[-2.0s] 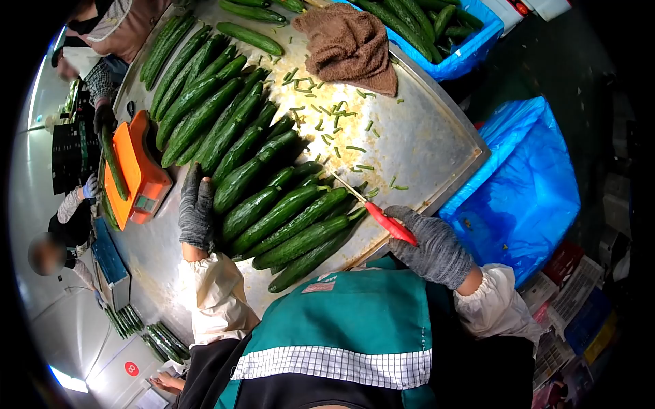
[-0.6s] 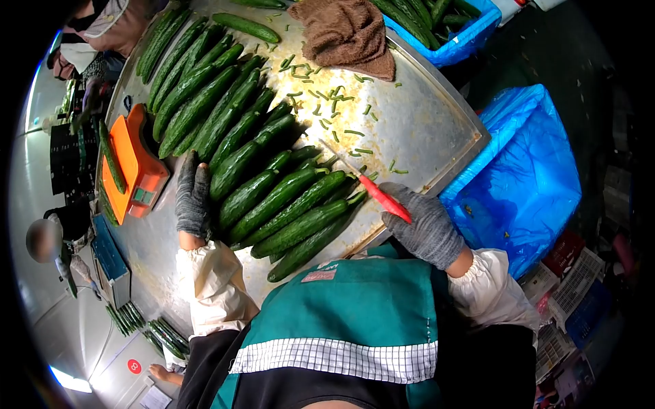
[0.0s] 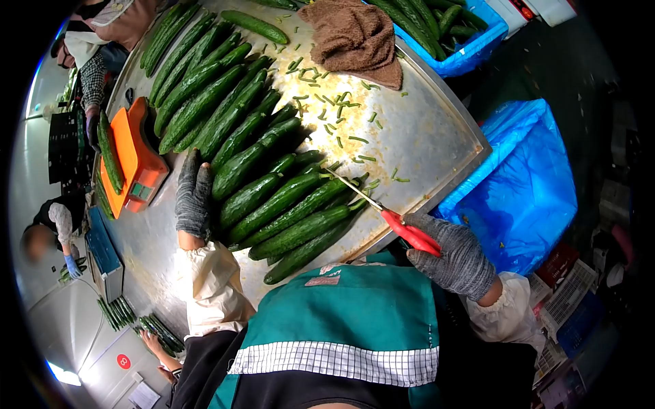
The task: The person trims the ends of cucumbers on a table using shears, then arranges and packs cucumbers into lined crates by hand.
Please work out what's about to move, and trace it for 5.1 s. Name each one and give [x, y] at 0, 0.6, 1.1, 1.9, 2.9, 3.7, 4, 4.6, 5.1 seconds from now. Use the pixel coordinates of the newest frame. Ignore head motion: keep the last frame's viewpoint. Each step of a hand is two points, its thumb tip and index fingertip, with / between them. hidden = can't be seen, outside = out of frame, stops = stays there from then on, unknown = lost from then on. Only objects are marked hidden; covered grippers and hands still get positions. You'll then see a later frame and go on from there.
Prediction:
red-handled shears: [387, 214] [372, 205] [372, 209] [393, 239] [365, 233] [393, 193] [384, 185] [380, 188] [421, 227]
right hand: [412, 255]/[412, 217] [397, 247]/[397, 213] [396, 247]/[393, 215] [418, 286]/[417, 249] [376, 278]/[386, 242] [426, 220]/[416, 199] [419, 211]/[410, 196] [411, 215]/[404, 196] [462, 252]/[441, 237]

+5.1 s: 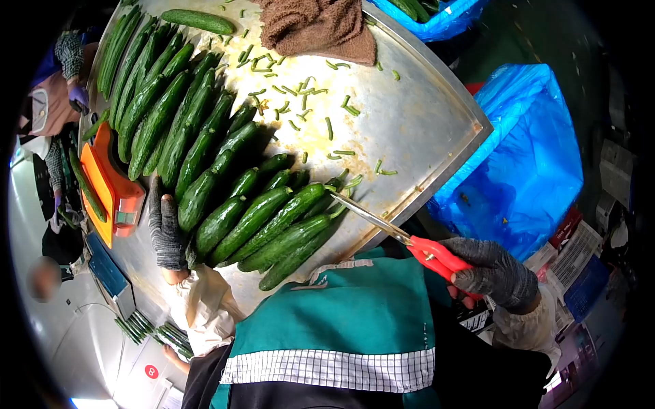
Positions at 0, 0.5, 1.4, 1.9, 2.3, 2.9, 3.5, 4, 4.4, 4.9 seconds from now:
red-handled shears: [409, 241] [390, 238] [399, 244] [393, 230] [395, 227] [396, 282] [378, 282] [403, 275] [394, 263] [399, 255]
right hand: [456, 276]/[434, 248] [429, 278]/[415, 249] [429, 280]/[421, 252] [420, 265]/[411, 242] [419, 265]/[412, 241] [422, 323]/[422, 287] [400, 321]/[403, 283] [417, 313]/[426, 279] [410, 303]/[419, 267] [418, 291]/[420, 260]

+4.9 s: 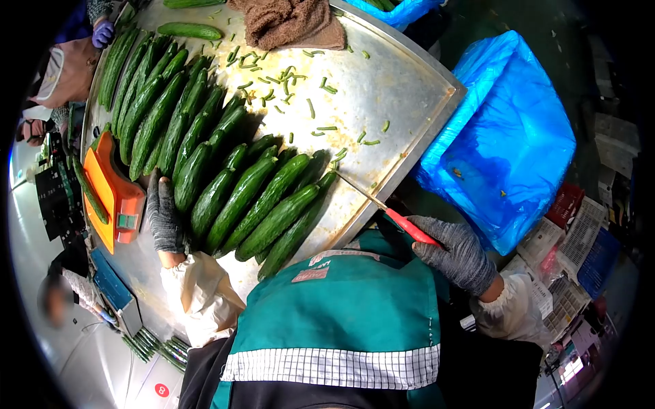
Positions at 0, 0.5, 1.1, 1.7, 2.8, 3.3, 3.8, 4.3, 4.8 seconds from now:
red-handled shears: [389, 212] [423, 112] [359, 83] stops
left hand: [163, 191]/[157, 172] [165, 189]/[160, 171] [152, 188]/[151, 173] [175, 237]/[132, 220] [289, 242]/[251, 236] [273, 241]/[247, 236] [239, 239]/[183, 210] outside outside
right hand: [415, 249]/[413, 218] [448, 163]/[448, 119] [402, 125]/[398, 85] [338, 198]/[341, 163] [323, 228]/[312, 216] [297, 196]/[309, 215] outside outside outside

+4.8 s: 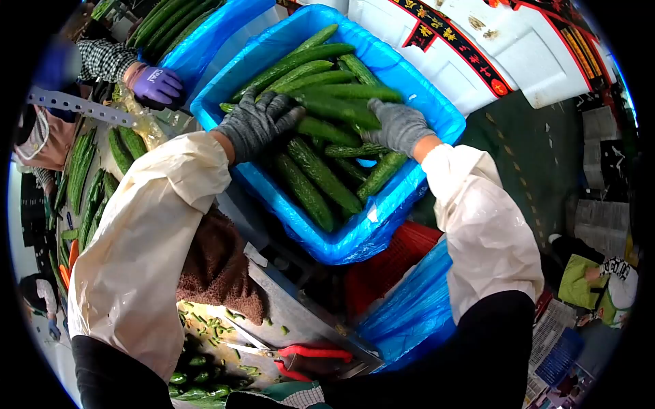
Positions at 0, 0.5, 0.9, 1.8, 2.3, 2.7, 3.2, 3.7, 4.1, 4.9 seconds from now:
thick bumpy cucumber: [323, 174] [323, 174] [323, 174] [323, 174] [323, 174] [323, 174] [323, 174] [323, 174] [323, 174] [302, 145]
long dark cucumber: [336, 110] [307, 114] [317, 121] [320, 141] stops
slender green cucumber: [348, 92] [348, 92] [348, 92] [311, 101] [323, 108] [323, 107] [323, 105] [316, 106] [339, 91] [353, 112]
dark ridged cucumber: [356, 150] [320, 168] [344, 149] [368, 146] stops
left hand: [274, 144]/[302, 111] [264, 104]/[277, 78] [263, 97]/[256, 89] [245, 89]/[241, 73] [287, 156]/[291, 127] unknown
right hand: [366, 140]/[373, 108] [367, 177]/[360, 152] [358, 150]/[370, 135] [321, 115]/[339, 79] [352, 93]/[377, 93] unknown

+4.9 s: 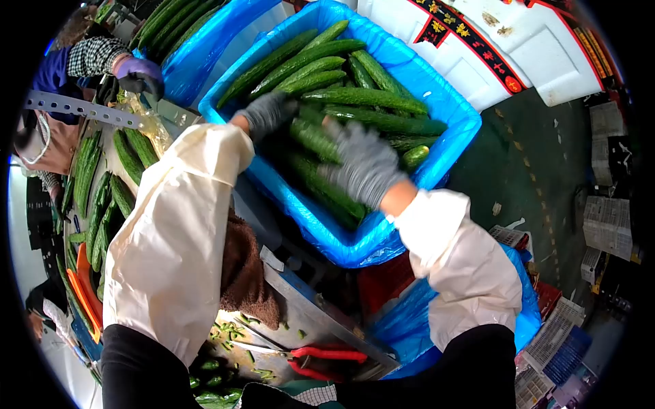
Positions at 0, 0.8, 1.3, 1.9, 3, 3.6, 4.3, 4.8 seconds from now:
blue-lined crate of cucumbers: [340, 128] [340, 128] [340, 128] [338, 136] [337, 147] stops
thick bumpy cucumber: [322, 145] [342, 165] [342, 165] [342, 165] [342, 165] [342, 165] [273, 182] [376, 56]
long dark cucumber: [340, 141] [340, 141] [340, 141] [340, 141] [340, 141] [340, 141] [288, 155] [323, 127]
left hand: [288, 114]/[292, 98] [216, 110]/[206, 103] [221, 114]/[213, 105] [215, 114]/[208, 105] [215, 134]/[213, 119] [224, 100]/[208, 94] [210, 71]/[194, 65] [227, 66]/[212, 54]
right hand: [322, 171]/[330, 123] [454, 121]/[489, 102] [457, 128]/[474, 118] [460, 142]/[475, 123] [456, 162]/[470, 141] [380, 183]/[392, 150] [315, 195]/[304, 135] [378, 89]/[394, 38]

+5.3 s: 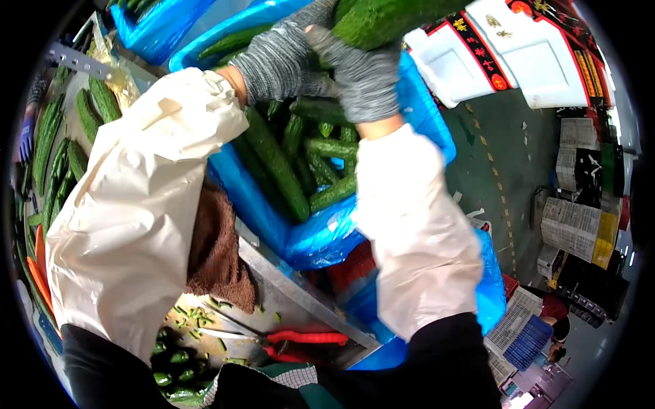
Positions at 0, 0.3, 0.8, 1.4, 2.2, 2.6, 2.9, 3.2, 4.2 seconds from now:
thick bumpy cucumber: [399, 14] [395, 86] [397, 118] [388, 86] [376, 87] stops
long dark cucumber: [369, 63] [403, 50] [417, 107] [404, 88] [382, 61] stops
yellow-tipped cucumber: [336, 192] [336, 192] [336, 192] [336, 192] [335, 194] [381, 161] [391, 159] [366, 170] [338, 195]
smooth dark cucumber: [322, 110] [322, 110] [322, 110] [322, 110] [322, 110] [358, 128] [380, 137] [359, 162] [304, 170]
left hand: [336, 78]/outside [323, 59]/[372, 18] [363, 90]/[403, 74] [356, 81]/[377, 44] [329, 124]/[333, 103] [306, 135]/[316, 113] [316, 142]/[308, 134] [308, 211]/[305, 194] [237, 115]/[248, 57]
right hand: [302, 42]/outside [298, 81]/[327, 60] [367, 251]/[359, 205] [390, 124]/[411, 106] [359, 177]/[373, 160] [423, 159]/[416, 131] [431, 156]/[426, 132] [394, 158]/[391, 146] [327, 168]/[324, 127]

